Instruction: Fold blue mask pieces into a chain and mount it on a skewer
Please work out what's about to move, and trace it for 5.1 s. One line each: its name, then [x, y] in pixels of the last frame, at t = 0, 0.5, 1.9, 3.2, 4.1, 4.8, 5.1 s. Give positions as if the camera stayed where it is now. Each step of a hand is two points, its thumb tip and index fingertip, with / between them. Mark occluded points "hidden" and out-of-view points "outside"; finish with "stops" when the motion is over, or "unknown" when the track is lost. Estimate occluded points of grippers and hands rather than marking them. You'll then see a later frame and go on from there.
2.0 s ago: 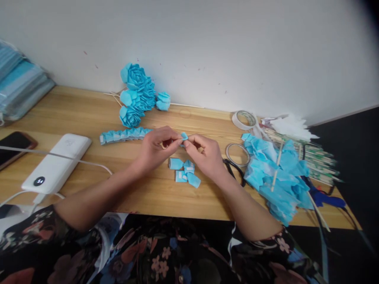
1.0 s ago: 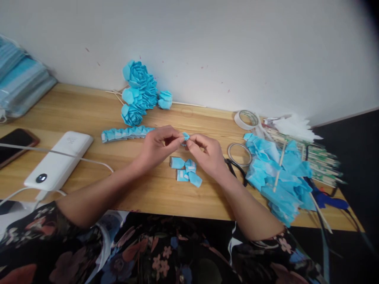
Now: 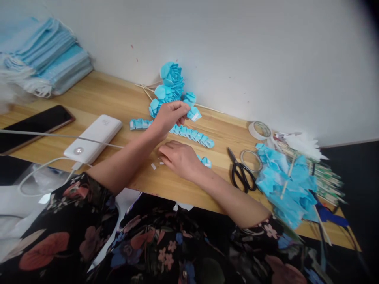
folded blue mask petal: [194, 114] [203, 127] [207, 129] [208, 129] [209, 129] [209, 132] [208, 132]
left hand: [191, 108]/[187, 115] [202, 120]/[196, 125] [204, 133]/[199, 137] [205, 131]/[198, 137] [204, 136]/[205, 138] [204, 133]/[204, 136] [203, 133]/[203, 136]
right hand: [162, 155]/[161, 160] [224, 122]/[217, 119] [210, 137]/[207, 139] [219, 133]/[213, 134] [211, 135]/[210, 139] [209, 137]/[206, 139] [209, 138]/[206, 139]

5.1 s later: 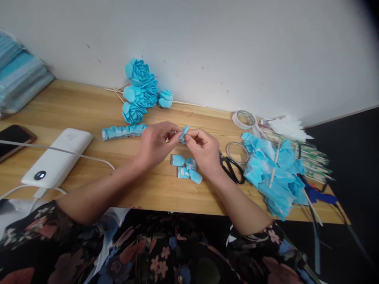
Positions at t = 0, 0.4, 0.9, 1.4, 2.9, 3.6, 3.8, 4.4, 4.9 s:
folded blue mask petal: [185, 132] [183, 128] [186, 126] [195, 121] [186, 130] [206, 119] [217, 114] [213, 116] [202, 123]
chain of blue mask petals: [142, 129] [142, 129] [142, 129] [142, 129] [142, 129] [142, 129] [142, 129] [168, 137] [163, 133]
left hand: [179, 133]/[180, 136] [179, 132]/[178, 136] [175, 129]/[173, 134] [152, 135]/[149, 138] [184, 129]/[181, 129] [192, 118]/[190, 123] [194, 131]/[192, 134] [188, 129]/[188, 130] [189, 116]/[188, 115]
right hand: [186, 138]/[184, 139] [186, 135]/[185, 138] [190, 133]/[189, 137] [198, 128]/[199, 134] [198, 128]/[191, 128] [213, 120]/[209, 125] [225, 113]/[219, 121] [222, 115]/[218, 123] [209, 122]/[208, 129]

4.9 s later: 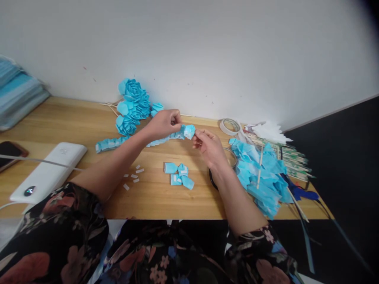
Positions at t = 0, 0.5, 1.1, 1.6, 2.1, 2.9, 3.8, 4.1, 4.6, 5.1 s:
left hand: [179, 126]/[178, 125] [178, 125]/[177, 124] [180, 127]/[178, 125] [182, 127]/[186, 125] [183, 133]/[188, 127] [184, 132]/[188, 128] [184, 132]/[188, 128] [184, 132]/[187, 127] [180, 130]/[183, 125] [182, 130]/[188, 123]
right hand: [195, 131]/[196, 137] [192, 132]/[193, 138] [192, 133]/[192, 139] [191, 135]/[191, 140] [191, 134]/[190, 140] [181, 139]/[182, 132] [182, 139]/[183, 130] [183, 139]/[184, 129] [188, 135]/[191, 124] [200, 129]/[196, 125]

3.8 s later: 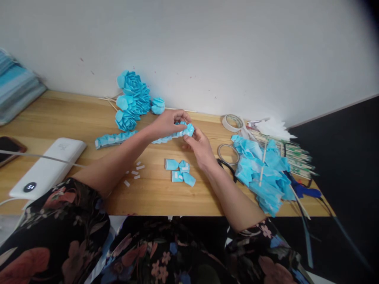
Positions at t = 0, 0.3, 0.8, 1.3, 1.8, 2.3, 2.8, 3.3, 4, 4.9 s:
chain of blue mask petals: [158, 141] [158, 141] [156, 141] [133, 135] stops
folded blue mask petal: [172, 165] [172, 165] [172, 165] [172, 165] [172, 165] [168, 164] [173, 147] [169, 153] [161, 137] [164, 141]
folded blue mask petal: [184, 166] [184, 166] [184, 166] [184, 166] [184, 166] [181, 162] [177, 157] [173, 162] [170, 159] [160, 169]
folded blue mask petal: [189, 179] [189, 179] [189, 179] [189, 179] [189, 179] [187, 173] [185, 166] [171, 175] stops
left hand: [186, 128]/[189, 123] [186, 128]/[189, 122] [181, 126]/[185, 121] [184, 126]/[190, 118] [191, 115]/[190, 117] [167, 139]/[164, 143] [164, 143]/[165, 143] [166, 150]/[164, 154] [161, 136]/[156, 140] [164, 139]/[160, 145]
right hand: [183, 135]/[184, 126] [184, 136]/[185, 124] [190, 131]/[193, 120] [202, 125]/[198, 121] [175, 156]/[174, 159] [172, 165]/[161, 159] [178, 148]/[172, 136] [175, 150]/[167, 140] [175, 157]/[165, 150] [169, 152]/[169, 146]

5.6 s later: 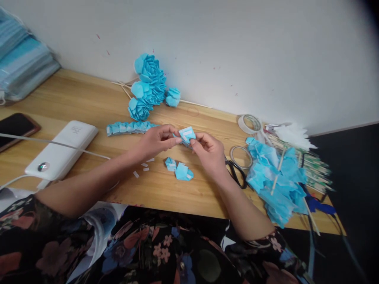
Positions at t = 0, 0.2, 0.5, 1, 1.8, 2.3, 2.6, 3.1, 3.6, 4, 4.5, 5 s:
folded blue mask petal: [187, 136] [186, 136] [182, 141] [181, 139] [183, 120] [178, 129] [190, 127] [203, 124] [203, 125] [196, 128] [192, 132] [191, 128]
folded blue mask petal: [171, 164] [171, 164] [171, 164] [171, 164] [171, 164] [171, 164] [171, 164] [171, 164] [191, 161] stops
folded blue mask petal: [182, 171] [182, 171] [182, 171] [182, 171] [182, 171] [182, 171] [182, 171] [182, 171] [200, 173] stops
folded blue mask petal: [189, 176] [189, 176] [189, 176] [189, 176] [189, 176] [189, 176] [189, 176] [189, 176] [203, 182] stops
left hand: [182, 141]/[178, 139] [182, 141]/[180, 136] [181, 139]/[180, 139] [180, 134]/[175, 136] [172, 130]/[166, 137] [167, 136]/[161, 140] [136, 152]/[135, 156] [166, 181]/[171, 178] [196, 174]/[196, 175] [187, 158]/[178, 168] [192, 137]/[185, 136] [189, 134]/[181, 138]
right hand: [191, 140]/[189, 142] [190, 142]/[187, 143] [186, 146]/[182, 146] [182, 144]/[180, 128] [185, 126]/[190, 103] [182, 134]/[182, 113] [191, 132]/[192, 117] [203, 129]/[205, 117] [205, 129]/[206, 118] [200, 132]/[199, 119] [194, 135]/[195, 123] [196, 133]/[191, 138]

